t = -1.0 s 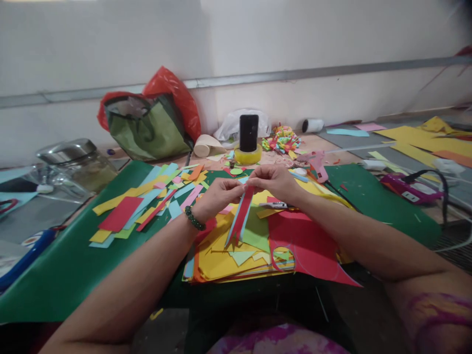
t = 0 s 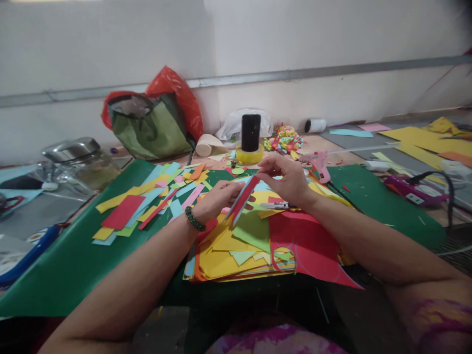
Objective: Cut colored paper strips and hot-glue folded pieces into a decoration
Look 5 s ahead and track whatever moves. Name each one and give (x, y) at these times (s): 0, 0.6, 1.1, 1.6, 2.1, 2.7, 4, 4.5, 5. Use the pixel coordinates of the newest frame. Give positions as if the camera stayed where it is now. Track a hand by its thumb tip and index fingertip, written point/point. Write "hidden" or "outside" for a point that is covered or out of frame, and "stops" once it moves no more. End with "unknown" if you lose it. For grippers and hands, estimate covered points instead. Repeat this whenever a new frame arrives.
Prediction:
red and light blue paper strips: (243, 199) (248, 196) (249, 196) (238, 212) (234, 210) (233, 198) (245, 204) (246, 204) (242, 199)
left hand: (251, 185)/(253, 197) (254, 189)/(255, 200) (255, 190)/(251, 201) (253, 186)/(254, 195) (248, 181)/(239, 193) (231, 174)/(226, 182) (256, 198)/(253, 206) (256, 194)/(256, 203) (255, 195)/(252, 200)
right hand: (257, 175)/(258, 169) (260, 170)/(264, 162) (259, 171)/(264, 162) (250, 184)/(253, 179) (252, 206)/(241, 215) (251, 231)/(239, 231) (249, 181)/(255, 168) (248, 187)/(253, 170) (249, 179)/(254, 168)

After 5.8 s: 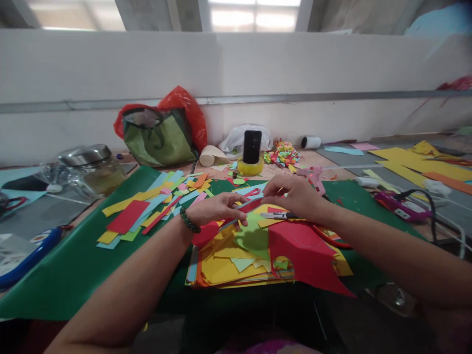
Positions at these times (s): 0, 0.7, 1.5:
red and light blue paper strips: (248, 206) (261, 235) (252, 229)
left hand: (253, 220)/(252, 210) (236, 229)/(244, 234) (244, 239)/(245, 240)
right hand: (259, 199)/(265, 201) (278, 250)/(270, 251) (293, 223)/(294, 229)

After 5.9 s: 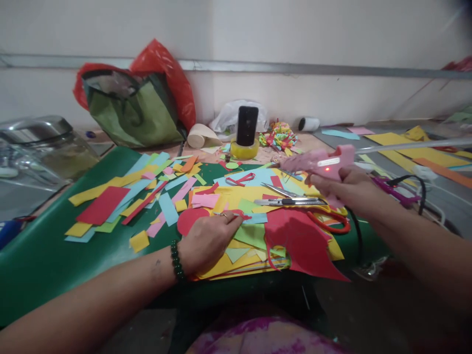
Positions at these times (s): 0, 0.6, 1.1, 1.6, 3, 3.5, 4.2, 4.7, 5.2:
red and light blue paper strips: (246, 218) (248, 219) (246, 217) (248, 219) (249, 218) (247, 213) (242, 205) (234, 212) (230, 218)
pink hot glue gun: (324, 164) (361, 152) (328, 156) (339, 155) (354, 156) (314, 164) stops
left hand: (229, 228)/(240, 221) (231, 230)/(244, 221) (229, 231)/(242, 222) (227, 233)/(243, 225) (230, 222)/(233, 219) (236, 221)/(232, 219) (244, 208)/(234, 218) (242, 208)/(231, 219) (244, 212)/(225, 220)
right hand: (302, 179)/(329, 189) (354, 152)/(358, 165) (317, 160)/(324, 174) (329, 160)/(333, 171) (340, 160)/(348, 176) (307, 172)/(320, 179) (256, 205)/(251, 181) (240, 205)/(244, 186) (238, 207)/(239, 190)

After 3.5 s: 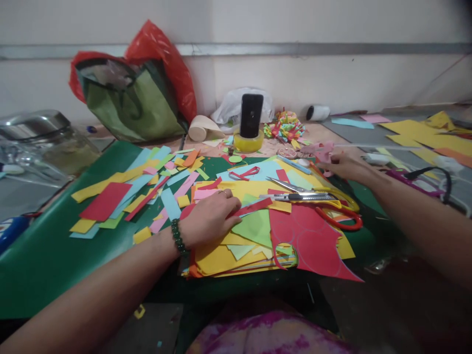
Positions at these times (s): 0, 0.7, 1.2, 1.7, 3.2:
red and light blue paper strips: (251, 208) (246, 201) (237, 208) (233, 215) (238, 204)
left hand: (239, 217)/(235, 214) (247, 204)/(238, 214) (246, 204)/(234, 216) (247, 209)/(228, 216) (237, 213)/(238, 214)
right hand: (315, 164)/(329, 172) (261, 201)/(255, 175) (244, 201)/(248, 181) (241, 203)/(243, 185) (246, 195)/(247, 182)

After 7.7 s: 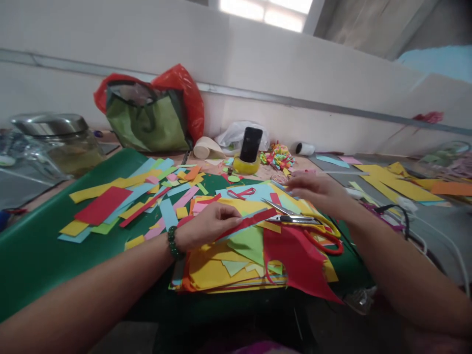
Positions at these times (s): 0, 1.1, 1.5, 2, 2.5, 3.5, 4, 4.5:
red and light blue paper strips: (248, 220) (242, 228) (241, 223) (238, 222) (232, 227) (230, 226) (231, 219) (217, 206)
left hand: (248, 222)/(239, 232) (243, 222)/(239, 230) (245, 220)/(238, 228) (245, 213)/(239, 224) (245, 217)/(236, 224) (252, 218)/(240, 221) (249, 212)/(240, 217) (238, 192)/(229, 199)
right hand: (284, 200)/(276, 193) (246, 220)/(244, 204) (244, 217)/(242, 199) (244, 208)/(244, 190) (244, 202)/(245, 187) (242, 206)/(241, 187) (248, 197)/(243, 185) (348, 205)/(344, 212)

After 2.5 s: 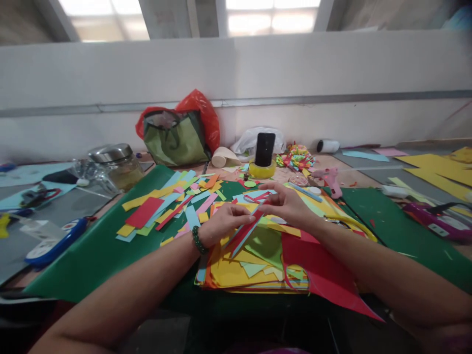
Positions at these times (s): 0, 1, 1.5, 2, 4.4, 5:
red and light blue paper strips: (247, 229) (245, 228) (245, 221) (231, 209) (226, 219) (232, 226)
scissors with red and yellow handles: (335, 224) (335, 224) (335, 224) (335, 224) hidden (314, 239)
left hand: (259, 220)/(251, 226) (264, 220)/(254, 223) (262, 214)/(254, 220) (249, 195)/(242, 203) (246, 201)/(244, 207) (254, 210)/(250, 214)
right hand: (257, 205)/(258, 190) (254, 209)/(254, 191) (260, 199)/(255, 189) (382, 204)/(378, 213) unknown

